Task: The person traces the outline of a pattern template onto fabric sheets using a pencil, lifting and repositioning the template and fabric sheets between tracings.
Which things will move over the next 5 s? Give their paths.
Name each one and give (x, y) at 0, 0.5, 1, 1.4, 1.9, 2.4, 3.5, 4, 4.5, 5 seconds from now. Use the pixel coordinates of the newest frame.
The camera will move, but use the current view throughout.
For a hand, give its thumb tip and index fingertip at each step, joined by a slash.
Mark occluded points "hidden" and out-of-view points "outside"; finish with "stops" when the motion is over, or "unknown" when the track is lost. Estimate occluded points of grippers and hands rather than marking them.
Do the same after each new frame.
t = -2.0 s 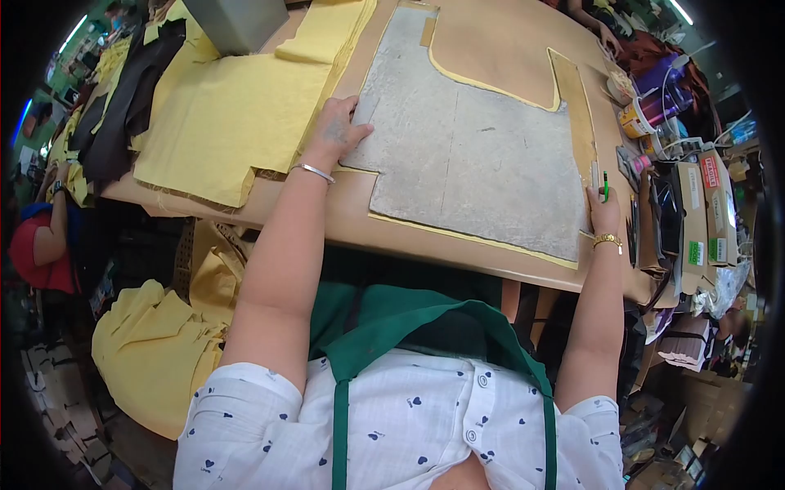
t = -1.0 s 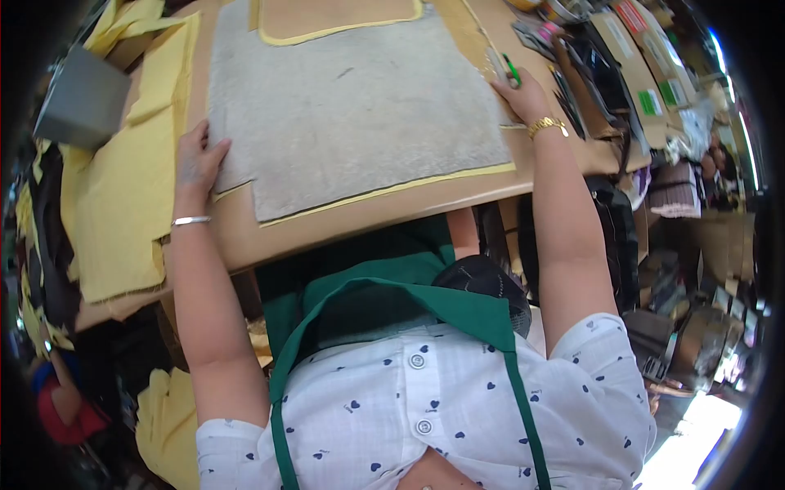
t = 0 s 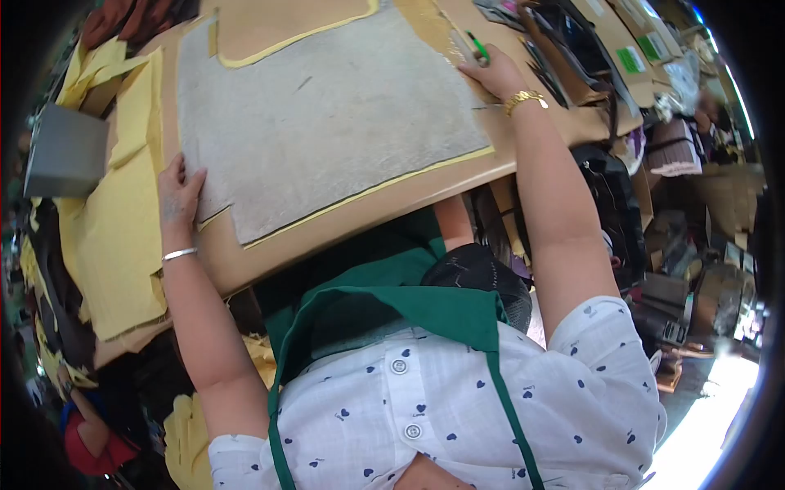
green pencil: (480, 49) (484, 47) (410, 33) (203, 200) (228, 181) (241, 185) (491, 130) (318, 198) (266, 222) (542, 121)
left hand: (206, 169)/(187, 152) (206, 170)/(185, 155) (200, 205)/(175, 157) (201, 208)/(172, 163) unknown
right hand: (459, 68)/(478, 57) (463, 65)/(478, 59) (395, 31)/(386, 38) (188, 218)/(196, 212) (214, 204)/(222, 200) (226, 203)/(235, 197) (463, 140)/(468, 139) (296, 221)/(305, 212) (245, 241)/(250, 234) (524, 125)/(528, 125)

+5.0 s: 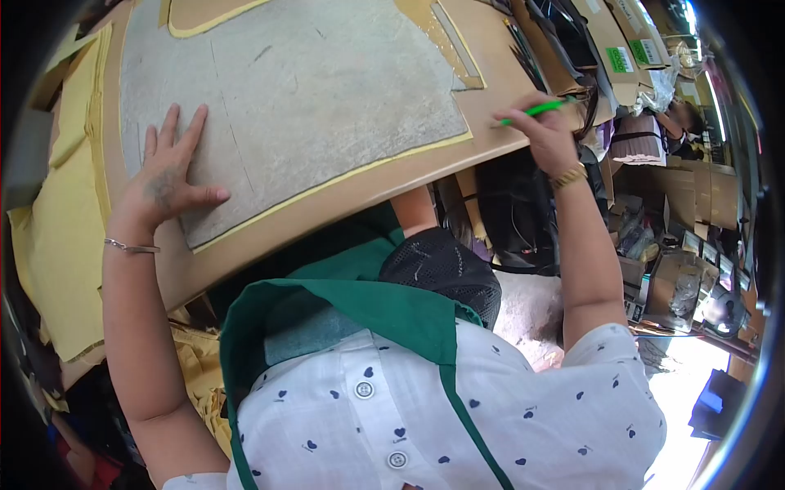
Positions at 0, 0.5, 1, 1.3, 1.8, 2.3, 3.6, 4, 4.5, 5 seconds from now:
green pencil: (531, 111) (477, 92) (450, 63) (471, 25) (464, 22) (462, 20) (112, 97) (108, 185) (110, 66) outside
left hand: (214, 199)/(204, 107) (233, 147)/(200, 94) unknown
right hand: (511, 113)/(514, 113) (478, 81)/(466, 92) (448, 47)/(438, 61) (467, 5)/(453, 19) (445, 28)/(461, 30) (443, 29)/(454, 28) (115, 118)/(120, 114) (117, 216)/(119, 203) (111, 92)/(114, 84) (128, 3)/outside

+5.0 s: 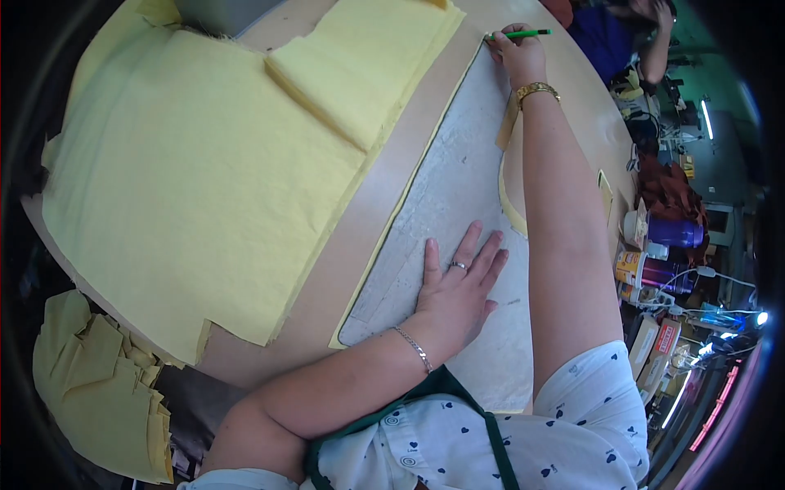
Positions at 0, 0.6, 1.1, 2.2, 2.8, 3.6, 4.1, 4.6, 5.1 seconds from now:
green pencil: (518, 34) (386, 270) (417, 228) (380, 262) (376, 268) (565, 70) (572, 172) (571, 172) (528, 32)
right hand: (494, 33)/(498, 33) (356, 312)/(363, 293) (385, 254)/(395, 242) (356, 310)/(366, 293) (358, 304)/(368, 289) (545, 54)/(544, 58) (566, 154)/(559, 162) (567, 155)/(562, 160) (509, 21)/(509, 27)

